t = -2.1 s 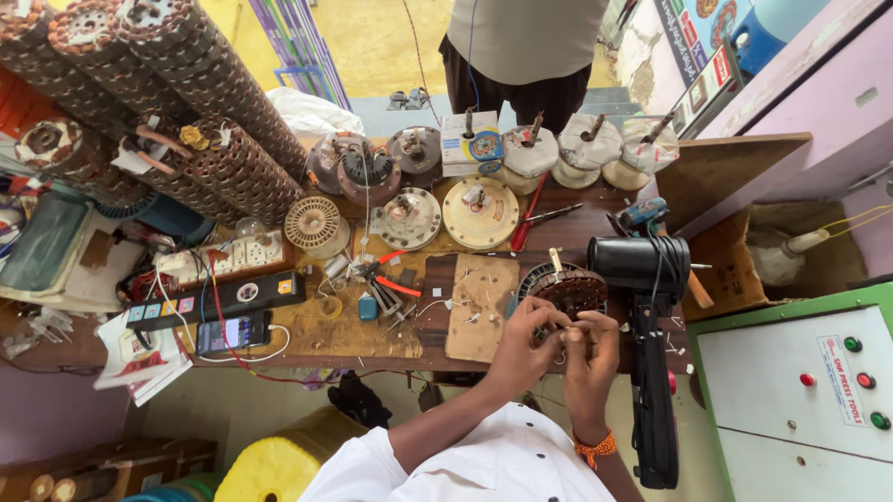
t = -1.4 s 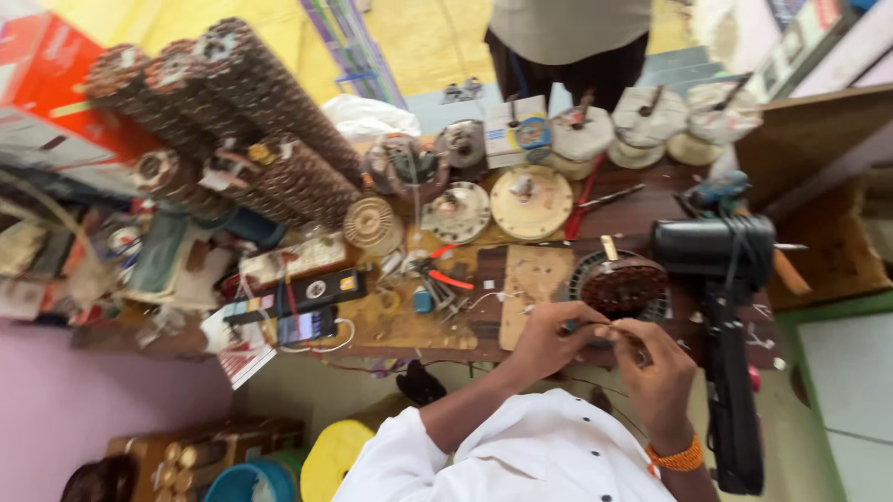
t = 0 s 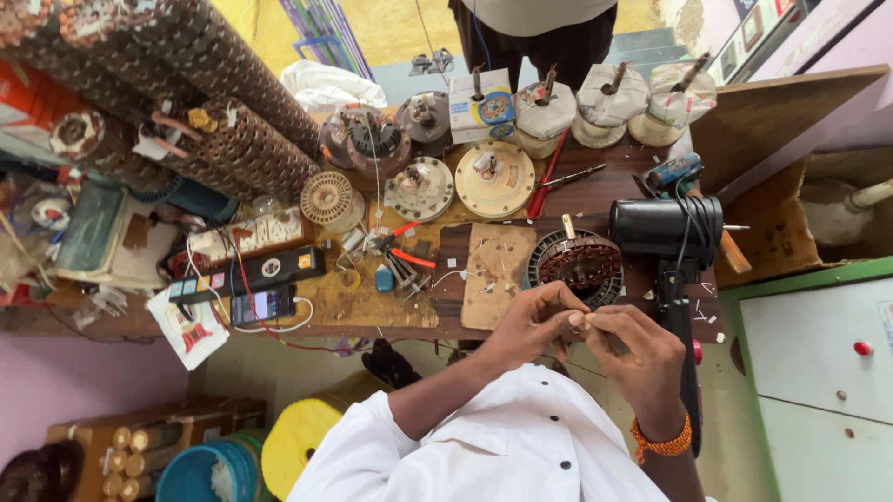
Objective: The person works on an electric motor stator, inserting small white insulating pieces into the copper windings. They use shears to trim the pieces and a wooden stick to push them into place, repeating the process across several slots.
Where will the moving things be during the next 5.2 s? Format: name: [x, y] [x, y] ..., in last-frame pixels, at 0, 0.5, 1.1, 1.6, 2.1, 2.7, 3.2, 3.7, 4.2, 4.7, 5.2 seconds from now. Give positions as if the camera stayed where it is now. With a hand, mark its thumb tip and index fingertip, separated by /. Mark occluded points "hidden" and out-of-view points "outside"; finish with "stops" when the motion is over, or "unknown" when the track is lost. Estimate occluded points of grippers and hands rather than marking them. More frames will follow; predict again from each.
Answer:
small folded white insulating piece: [585, 319] [572, 304] [585, 305] [568, 344] [586, 333] [601, 258] [597, 250] [593, 244] [589, 239] [597, 243] [598, 240]
left hand: [580, 312]/[582, 316] [569, 304]/[568, 304] [572, 310]/[573, 304] [555, 361]/[559, 335] [568, 346]/[573, 314] [589, 277]/[587, 252] [593, 266]/[590, 241] [596, 261]/[592, 234] [597, 258]/[593, 231] [595, 260]/[594, 231] [592, 265]/[591, 234]
right hand: [587, 324]/[593, 316] [580, 304]/[585, 292] [587, 304]/[592, 300] [580, 345]/[581, 341] [596, 330]/[598, 330] [609, 256]/[610, 254] [610, 247]/[603, 241] [610, 244]/[601, 235] [612, 240]/[601, 231] [616, 244]/[605, 233] [611, 245]/[606, 236]

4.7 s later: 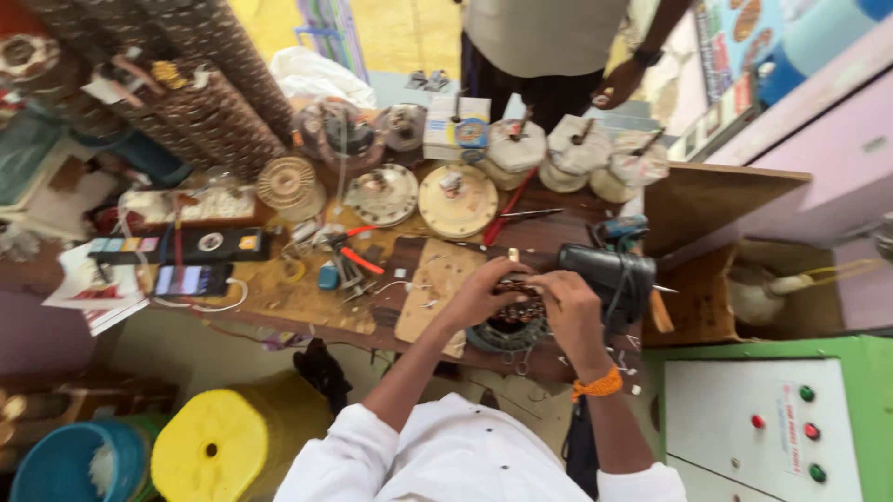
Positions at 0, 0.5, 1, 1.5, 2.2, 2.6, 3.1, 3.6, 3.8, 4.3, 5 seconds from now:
small folded white insulating piece: [525, 283] [527, 280] [527, 282] [534, 286] [531, 287] [526, 301] [529, 316] [522, 318] [533, 317] [540, 299] [525, 295]
left hand: [523, 299]/[526, 272] [519, 304]/[524, 274] [524, 298]/[524, 275] [519, 273]/[527, 278] [523, 286]/[524, 280] [515, 308]/[522, 292] [522, 315]/[522, 282] [518, 317]/[529, 283] [525, 314]/[532, 282] stops
right hand: [542, 287]/[533, 275] [537, 288]/[534, 278] [536, 287]/[535, 275] [541, 290]/[541, 280] [536, 291]/[538, 280] [538, 307]/[541, 302] [532, 316]/[538, 316] [529, 319]/[537, 320] [540, 314]/[547, 318] [546, 298]/[550, 298] [539, 299]/[537, 298]

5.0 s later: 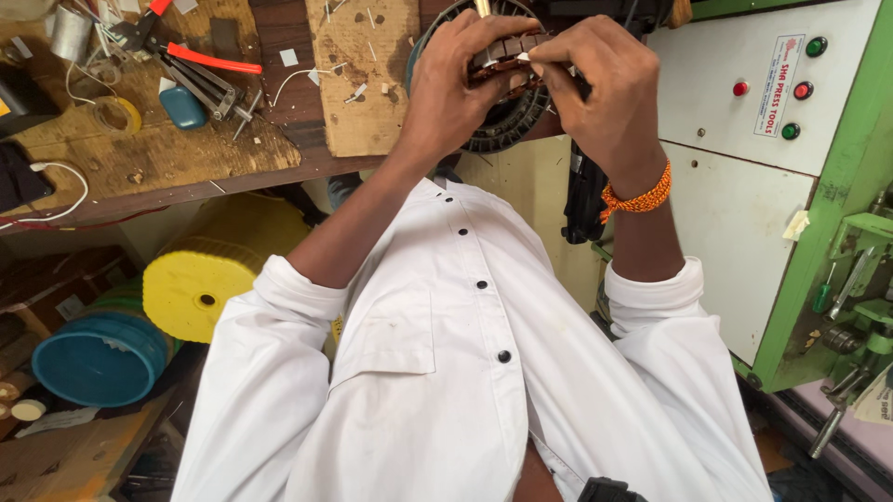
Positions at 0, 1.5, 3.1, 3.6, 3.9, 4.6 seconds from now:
copper-wound motor stator with shaft: [505, 59] [518, 55] [515, 127] [513, 79] [500, 81] [500, 81]
black fan motor with neck and cord: [593, 139] [593, 139] [593, 139] [602, 58] [596, 40] [629, 116]
left hand: [524, 78]/[522, 18] [523, 78]/[519, 34] [528, 148]/[507, 119] [519, 93]/[495, 43] [607, 174]/[609, 136] unknown
right hand: [546, 58]/[545, 59] [526, 61]/[530, 56] [526, 154]/[536, 111] [583, 55]/[649, 33] [556, 72]/[644, 25] [606, 159]/[643, 119]

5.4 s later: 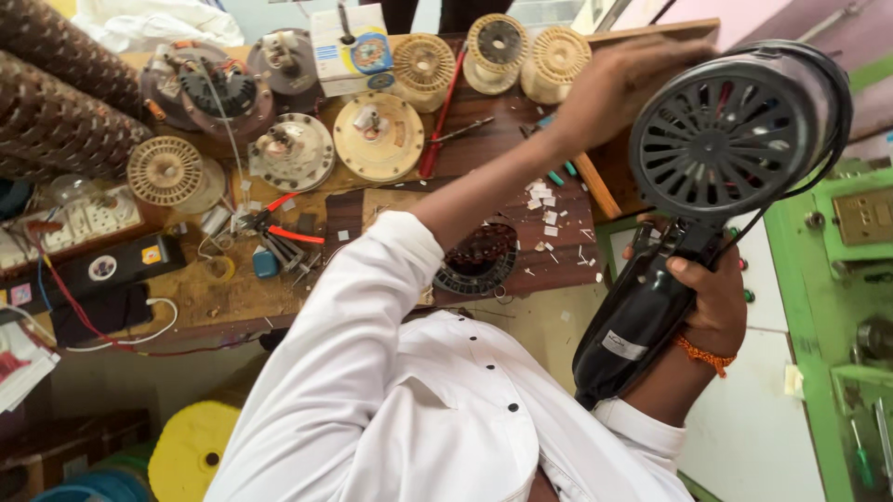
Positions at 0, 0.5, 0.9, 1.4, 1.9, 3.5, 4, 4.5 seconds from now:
black fan motor with neck and cord: [694, 230] [685, 186] [673, 180] [702, 205] [726, 118] [659, 112] hidden hidden
left hand: [688, 85]/[714, 45] [660, 74]/[682, 22] [652, 86]/[660, 52] [586, 108]/[599, 71] [390, 196]/[407, 170] [240, 260]/[304, 266] [257, 255]/[303, 255] [334, 288]/[335, 291]
right hand: [674, 261]/[672, 205] [665, 225]/[654, 182] [648, 218]/[642, 180] [666, 249]/[681, 202] [686, 146]/[721, 106] [632, 110]/[681, 87] unknown

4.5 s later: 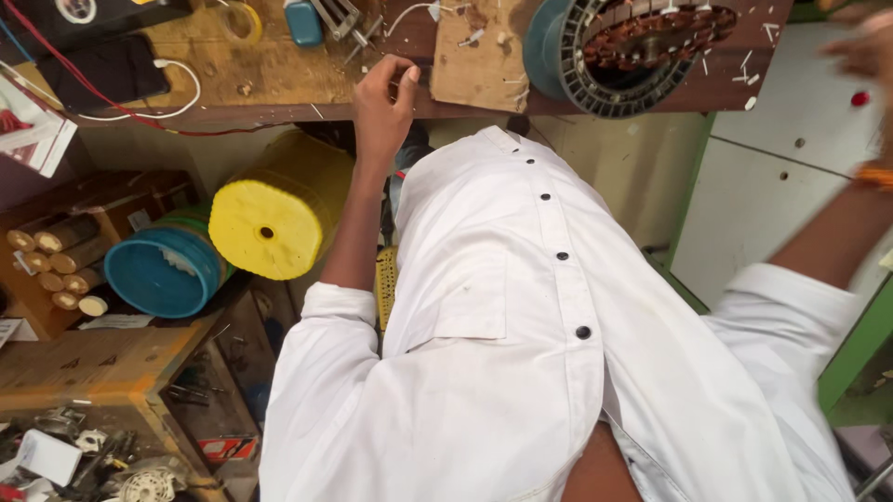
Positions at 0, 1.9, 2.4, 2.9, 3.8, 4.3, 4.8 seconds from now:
flat white insulating piece: hidden hidden hidden [706, 134] [627, 122] [616, 113] [689, 90]
long steel scissors: hidden [797, 75] [797, 75] [730, 63] [658, 51] [677, 89] [730, 147]
left hand: [414, 66]/[413, 70] [551, 166]/[553, 148] [733, 179]/[765, 156] [708, 152]/[720, 129] [630, 118]/[638, 112] [610, 111]/[614, 79] [693, 79]/[684, 73]

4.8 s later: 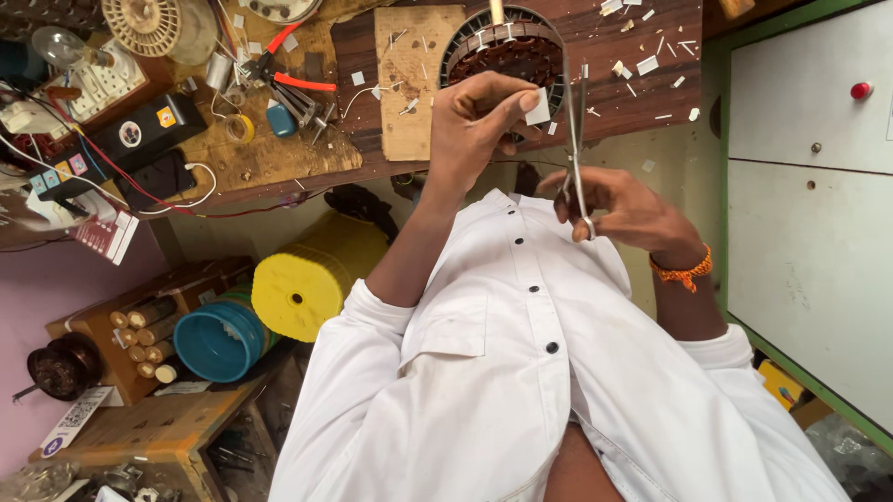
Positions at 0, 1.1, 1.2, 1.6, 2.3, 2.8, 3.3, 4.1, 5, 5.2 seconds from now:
flat white insulating piece: [536, 106] [546, 85] [538, 85] [533, 168] [553, 168] [525, 117] [516, 98] [517, 93] [502, 61] [503, 68]
long steel scissors: [575, 146] [580, 128] [655, 99] [635, 90] [621, 128] [566, 108] [538, 145] [540, 140] [675, 78] [625, 87]
left hand: [529, 96]/[531, 93] [540, 69]/[545, 71] [536, 76]/[546, 70] [537, 173]/[523, 89] [538, 171]/[548, 156] [516, 111]/[519, 97] [508, 86]/[512, 79] [512, 80]/[514, 76] [492, 76]/[493, 75] [502, 77]/[487, 49]
right hand: [568, 238]/[548, 190] [571, 207]/[561, 192] [606, 173]/[589, 158] [556, 166]/[557, 126] [536, 164]/[551, 144] [552, 192]/[540, 157] [551, 239]/[527, 196] [554, 230]/[541, 198] [637, 166]/[597, 123] [579, 173]/[569, 131]

